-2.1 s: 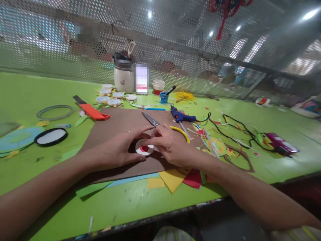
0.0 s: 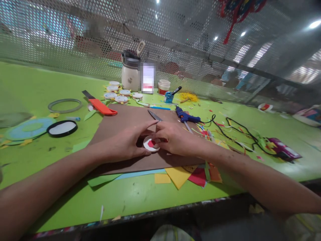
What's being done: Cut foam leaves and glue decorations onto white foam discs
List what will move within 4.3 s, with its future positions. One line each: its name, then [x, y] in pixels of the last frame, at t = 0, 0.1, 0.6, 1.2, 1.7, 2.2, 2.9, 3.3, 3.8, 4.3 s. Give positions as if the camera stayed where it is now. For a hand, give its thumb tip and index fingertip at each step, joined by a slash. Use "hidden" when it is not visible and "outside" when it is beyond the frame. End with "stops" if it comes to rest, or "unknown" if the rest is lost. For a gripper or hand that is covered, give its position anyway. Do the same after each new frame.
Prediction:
left hand: [156, 152]/[161, 124] [156, 151]/[161, 123] [151, 152]/[161, 124] [158, 152]/[164, 124] [155, 152]/[162, 125] [155, 152]/[161, 125] [152, 152]/[157, 124] [148, 153]/[153, 129] [148, 153]/[148, 143] [144, 154]/[148, 150]
right hand: [155, 142]/[154, 146] [155, 143]/[154, 147] [153, 142]/[155, 147] [153, 145]/[154, 146] [152, 146]/[154, 148] [155, 143]/[154, 146] [159, 151]/[157, 149] [156, 161]/[152, 151] [151, 165]/[145, 150] [151, 165]/[147, 150]

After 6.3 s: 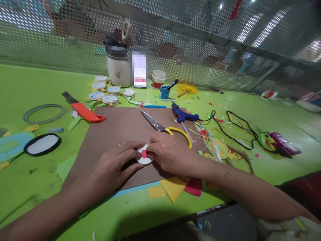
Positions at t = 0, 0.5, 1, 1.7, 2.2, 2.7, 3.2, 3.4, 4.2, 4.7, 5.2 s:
left hand: [143, 163]/[142, 161] [143, 163]/[143, 161] [143, 164]/[145, 157] stops
right hand: [148, 153]/[153, 155] [149, 152]/[155, 156] [148, 153]/[153, 157] [148, 153]/[153, 155] [154, 150]/[152, 158] [154, 150]/[155, 160] [153, 151]/[153, 160] [154, 151]/[153, 160] [157, 156]/[157, 162] [157, 155]/[155, 161] [156, 158]/[154, 162]

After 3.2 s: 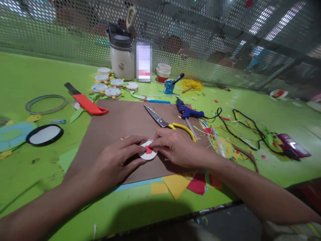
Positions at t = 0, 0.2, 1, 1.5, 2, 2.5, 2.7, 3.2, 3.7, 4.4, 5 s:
right hand: [156, 146]/[156, 155] [157, 147]/[156, 156] [160, 152]/[160, 158] [160, 151]/[158, 157] [159, 153]/[156, 158] [159, 154]/[158, 158] [159, 153]/[157, 157] [157, 155]/[155, 156] [175, 131]/[168, 128] [210, 114]/[208, 117] [204, 124]/[200, 125]

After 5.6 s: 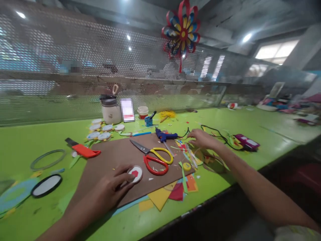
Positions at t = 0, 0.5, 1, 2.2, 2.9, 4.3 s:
silver pen: [191, 157] [196, 149] [201, 140] [150, 154] [148, 159] [150, 158]
right hand: [190, 141]/[188, 139] [194, 157]/[191, 159] [195, 143]/[193, 143] [143, 158]/[145, 160] [142, 162]/[143, 165] [145, 161]/[146, 164]

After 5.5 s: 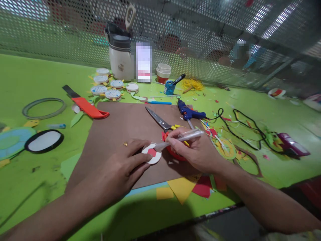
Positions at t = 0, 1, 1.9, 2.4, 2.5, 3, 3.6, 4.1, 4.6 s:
silver pen: [179, 140] [184, 139] [181, 144] [185, 145] [185, 146] [186, 145] [185, 152] [186, 150] [186, 154]
right hand: [170, 141]/[169, 146] [173, 140]/[171, 145] [172, 145]/[170, 150] [174, 146]/[172, 152] [175, 146]/[172, 153] [176, 145]/[174, 152] [173, 153]/[171, 159] [175, 150]/[174, 157] [174, 154]/[172, 160]

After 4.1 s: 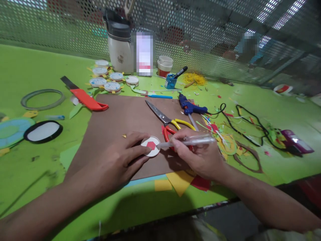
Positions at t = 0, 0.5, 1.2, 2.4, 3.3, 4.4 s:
silver pen: [185, 143] [185, 147] [185, 147] [180, 156] [186, 154] [182, 149]
right hand: [173, 143]/[172, 149] [173, 147]/[170, 153] [173, 147]/[170, 151] [168, 159]/[163, 158] [172, 154]/[169, 158] [170, 150]/[166, 152]

